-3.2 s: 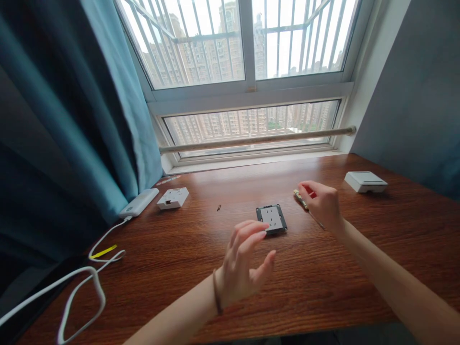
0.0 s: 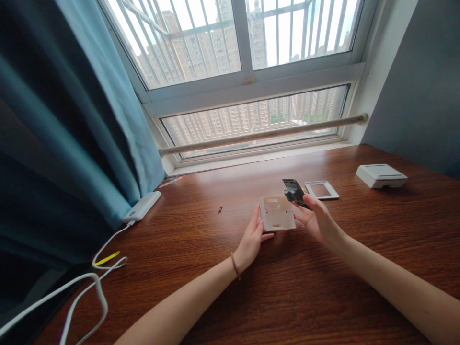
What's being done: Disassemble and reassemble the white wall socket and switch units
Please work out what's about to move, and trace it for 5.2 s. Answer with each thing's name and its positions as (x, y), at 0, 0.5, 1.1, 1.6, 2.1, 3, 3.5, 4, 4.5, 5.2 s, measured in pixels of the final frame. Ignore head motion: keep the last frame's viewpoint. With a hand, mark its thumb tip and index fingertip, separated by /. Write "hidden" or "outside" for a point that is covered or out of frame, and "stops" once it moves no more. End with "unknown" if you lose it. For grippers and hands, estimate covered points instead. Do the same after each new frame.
socket module with white face and dark frame: (295, 193) (285, 200) (281, 208) (276, 216) stops
white socket back box: (277, 214) (277, 220) (276, 228) (278, 233) stops
right hand: (303, 196)/(296, 194) (293, 203)/(293, 195) (283, 220)/(293, 190) (282, 234)/(285, 192) (288, 233)/(288, 190) (289, 233)/(283, 195) (289, 232)/(282, 197) (290, 232)/(283, 196) stops

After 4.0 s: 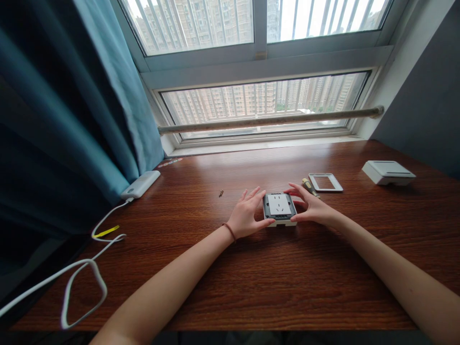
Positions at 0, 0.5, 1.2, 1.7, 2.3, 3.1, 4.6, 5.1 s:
yellow and gray screwdriver: (310, 189) (310, 189) (310, 189) (308, 185) (308, 185) (323, 179) (350, 167) (353, 166)
small dark screw: (220, 194) (220, 194) (220, 194) (220, 194) (220, 194) (221, 195) (293, 198) (293, 200)
left hand: (274, 222)/(269, 192) (274, 226)/(268, 193) (275, 226)/(268, 196) (265, 204)/(260, 187) (219, 187)/(217, 190) (221, 193)/(219, 197) (292, 200)/(292, 198) (292, 200)/(291, 198)
right hand: (292, 220)/(288, 184) (295, 220)/(289, 184) (295, 220)/(289, 185) (307, 190)/(312, 188) (313, 184)/(310, 188) (322, 179)/(322, 177) (328, 172)/(328, 177) (322, 176)/(324, 175)

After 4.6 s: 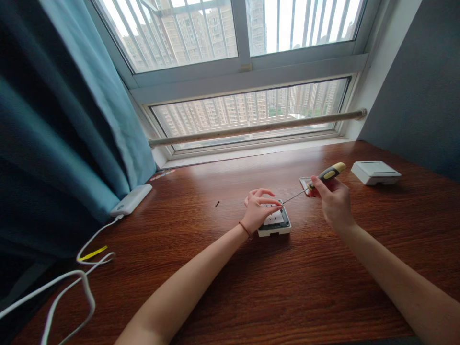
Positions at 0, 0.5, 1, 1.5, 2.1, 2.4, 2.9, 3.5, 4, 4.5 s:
yellow and gray screwdriver: (321, 178) (319, 179) (305, 187) (297, 180) (290, 180) (288, 180) (286, 180) stops
left hand: (282, 207)/(282, 206) (282, 207)/(281, 206) (283, 209)/(282, 208) (283, 210)/(282, 209) (283, 210)/(281, 210) (283, 210)/(281, 211) (283, 210)/(281, 210) (283, 210)/(281, 210) (288, 227)/(280, 201) (286, 236)/(280, 202)
right hand: (313, 178)/(314, 183) (306, 183)/(309, 182) (299, 197)/(294, 189) (292, 191)/(295, 174) (290, 172)/(289, 165) (284, 173)/(294, 168) (294, 169)/(276, 161) (284, 173)/(279, 167) (294, 175)/(278, 169) (294, 176)/(277, 170)

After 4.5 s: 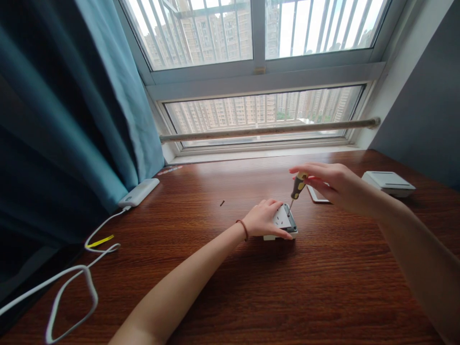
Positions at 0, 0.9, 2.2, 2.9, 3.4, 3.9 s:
right hand: (307, 181)/(289, 173) (294, 178)/(289, 171) (302, 182)/(292, 172) (300, 171)/(288, 159) (296, 185)/(300, 181) (302, 179)/(287, 165)

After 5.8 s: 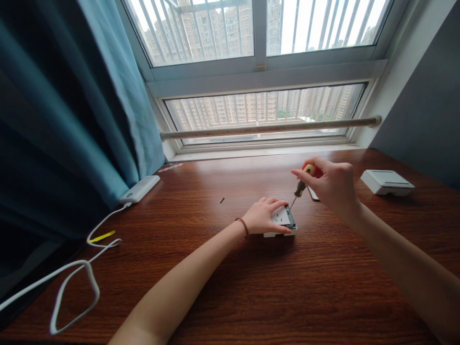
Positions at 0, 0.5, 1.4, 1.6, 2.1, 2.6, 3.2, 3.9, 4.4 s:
right hand: (294, 172)/(302, 172) (299, 177)/(284, 161) (296, 175)/(285, 171) (303, 184)/(285, 171) (293, 180)/(295, 176) (288, 179)/(310, 182) (295, 179)/(281, 175) (287, 184)/(302, 180) (286, 180)/(296, 182)

